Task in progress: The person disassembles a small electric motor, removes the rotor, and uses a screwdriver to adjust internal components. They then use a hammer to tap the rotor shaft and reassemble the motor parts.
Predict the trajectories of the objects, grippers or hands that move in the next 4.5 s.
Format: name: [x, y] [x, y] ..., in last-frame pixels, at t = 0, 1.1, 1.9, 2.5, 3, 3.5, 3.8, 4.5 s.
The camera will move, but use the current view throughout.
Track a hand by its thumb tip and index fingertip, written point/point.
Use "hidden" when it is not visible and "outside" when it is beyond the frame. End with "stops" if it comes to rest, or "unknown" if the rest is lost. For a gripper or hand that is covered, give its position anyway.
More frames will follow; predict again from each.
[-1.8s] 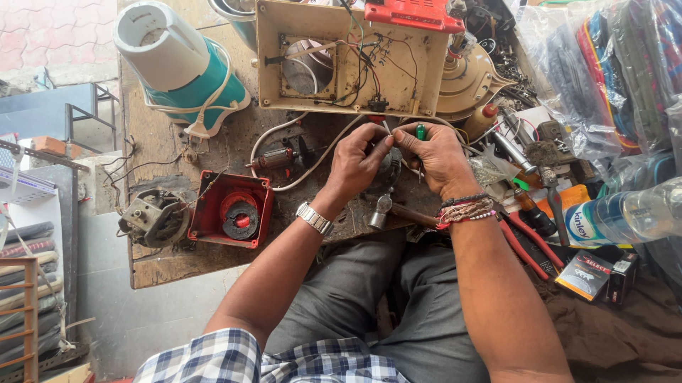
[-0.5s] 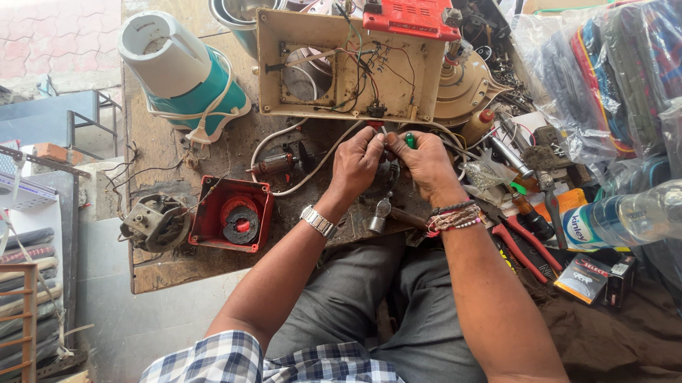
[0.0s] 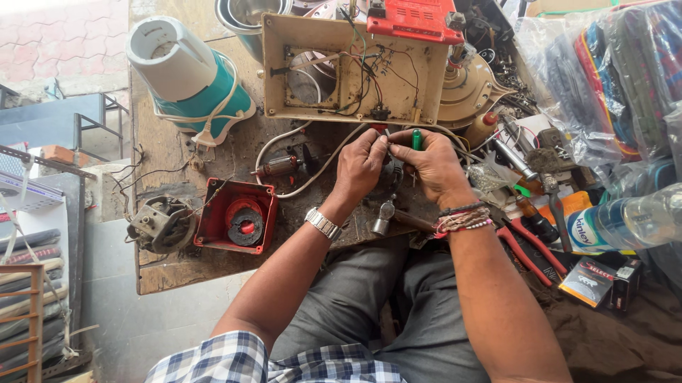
gray metal motor end bracket: [388, 172] [384, 172] [387, 172] [382, 169] [382, 169] [382, 169] [383, 168] [370, 156]
green-handled screwdriver: [417, 139] [420, 139] [429, 141] [431, 141] [432, 140] [433, 143] [434, 144] [452, 137]
left hand: [384, 136]/[378, 151] [380, 135]/[379, 147] [372, 162]/[372, 162] [381, 179]/[375, 151] [385, 188]/[382, 158] [385, 189]/[384, 163] [383, 187]/[383, 159] [356, 143]/[349, 132]
right hand: [394, 144]/[393, 141] [395, 145]/[397, 138] [407, 143]/[414, 135] [410, 143]/[416, 135] [411, 141]/[416, 134] [412, 143]/[417, 136] [414, 145]/[419, 136] [428, 135]/[431, 131]

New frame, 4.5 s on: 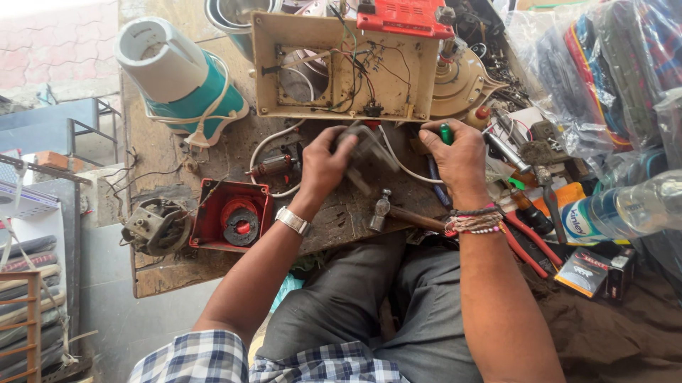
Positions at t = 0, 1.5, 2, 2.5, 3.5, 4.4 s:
gray metal motor end bracket: [365, 155] [383, 163] [386, 163] [387, 163] [390, 159] [349, 149]
green-handled screwdriver: [445, 134] [425, 148] hidden hidden [435, 146] [389, 190]
left hand: [351, 143]/[344, 132] [369, 145]/[387, 150] [373, 141]/[384, 150] [372, 142]/[389, 147] [374, 139]/[391, 148] [333, 134]/[346, 139]
right hand: [422, 133]/[425, 129] [396, 160]/[395, 145] [397, 163]/[399, 150] [396, 164]/[397, 150] [404, 156]/[402, 147] [393, 204]/[389, 195]

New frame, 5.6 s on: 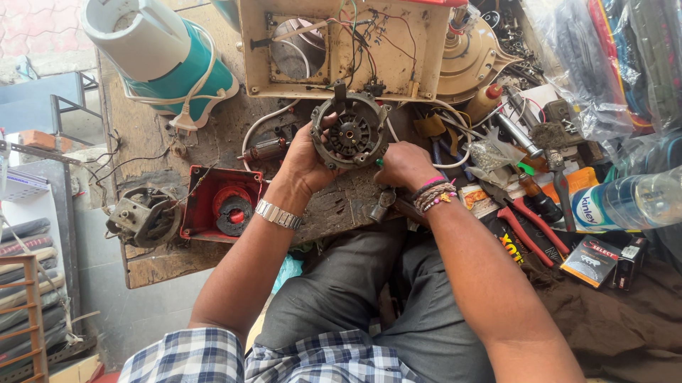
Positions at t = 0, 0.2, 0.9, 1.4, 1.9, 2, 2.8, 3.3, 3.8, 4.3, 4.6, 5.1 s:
gray metal motor end bracket: [348, 132] [350, 132] [356, 137] [368, 141] [373, 142] [373, 142] [374, 129] [399, 131] [430, 146] [459, 172] [462, 171] [406, 124]
green-handled screwdriver: [379, 164] [379, 162] [418, 109] [414, 124] [420, 130] [420, 130] [440, 114] [455, 122] [483, 122] [485, 125] [480, 125] [465, 125]
left hand: [331, 113]/[347, 121] [332, 114]/[349, 121] [339, 120]/[358, 123] [356, 119]/[363, 132] [361, 119]/[374, 128] [361, 119]/[373, 129] [350, 112]/[371, 114] [363, 134]/[383, 135] [397, 152]/[408, 135] [419, 189]/[427, 158] [414, 193]/[429, 173] [377, 141]/[384, 140]
right hand: [381, 180]/[390, 169] [383, 176]/[383, 165] [394, 123]/[394, 117] [386, 141]/[386, 128] [386, 150]/[383, 135] [387, 150]/[384, 137] [415, 110]/[407, 113] [431, 115]/[425, 120] [457, 118]/[448, 125] [463, 135]/[454, 141] [463, 136]/[455, 142] [443, 126]/[436, 135]

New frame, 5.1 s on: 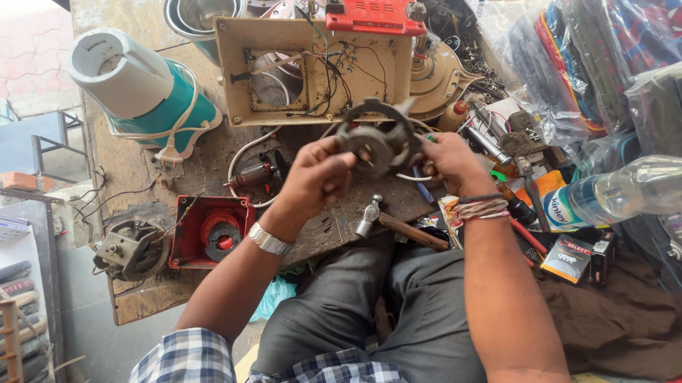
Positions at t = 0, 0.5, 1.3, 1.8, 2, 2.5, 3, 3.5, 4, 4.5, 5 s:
gray metal motor end bracket: [376, 141] [370, 160] stops
green-handled screwdriver: [430, 138] [409, 131] [379, 136] [369, 140] [363, 133] [367, 137] [364, 138] [370, 138] stops
left hand: [349, 158]/[356, 156] [357, 156]/[353, 164] [358, 146]/[353, 162] stops
right hand: [411, 141]/[406, 150] [394, 136]/[398, 116] [369, 140]/[367, 114] [360, 145]/[355, 119] [353, 137]/[347, 107] [360, 142]/[349, 119] [359, 142]/[346, 116] [359, 142]/[347, 118] [364, 143]/[343, 117] [362, 141]/[348, 118] [364, 141]/[354, 113]

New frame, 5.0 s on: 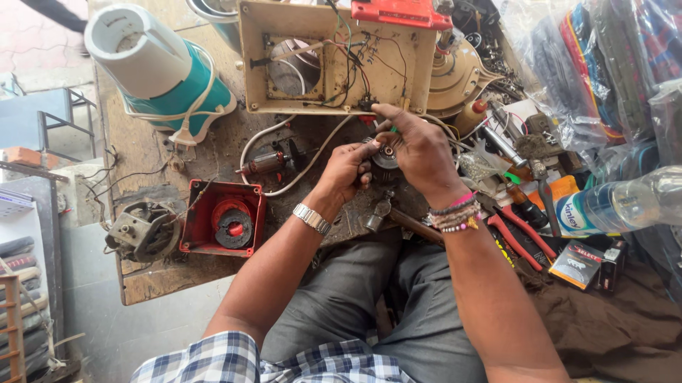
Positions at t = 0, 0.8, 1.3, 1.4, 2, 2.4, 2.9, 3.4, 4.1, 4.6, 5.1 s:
green-handled screwdriver: [393, 130] [386, 133] [389, 130] [389, 131] [392, 132] [426, 125] [418, 126] [410, 119] [417, 132] [422, 142] [420, 142]
right hand: [385, 135]/[378, 105] [389, 140]/[366, 106] [388, 136]/[371, 103] [382, 137]/[368, 107] [401, 140]/[375, 112] [409, 126]/[413, 98] [406, 128]/[404, 99] [397, 123]/[389, 92] [396, 130]/[385, 102] [411, 144]/[410, 121] [408, 144]/[405, 123]

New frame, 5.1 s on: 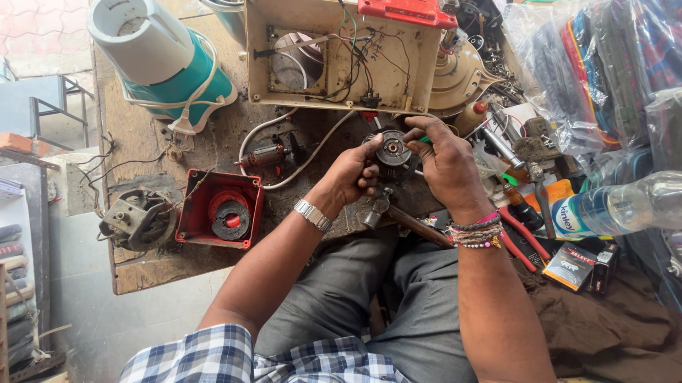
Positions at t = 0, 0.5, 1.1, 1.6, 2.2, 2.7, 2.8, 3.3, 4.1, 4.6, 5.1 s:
green-handled screwdriver: [424, 139] [422, 140] [411, 142] [417, 141] [419, 135] [417, 134] [419, 134] [400, 119] [383, 116] stops
right hand: [412, 141]/[410, 120] [411, 146]/[403, 124] [402, 147]/[397, 117] [410, 146]/[396, 124] [413, 141]/[398, 114] [409, 139]/[404, 110] [408, 137]/[408, 103] [398, 129]/[390, 89] [396, 127]/[372, 103] stops

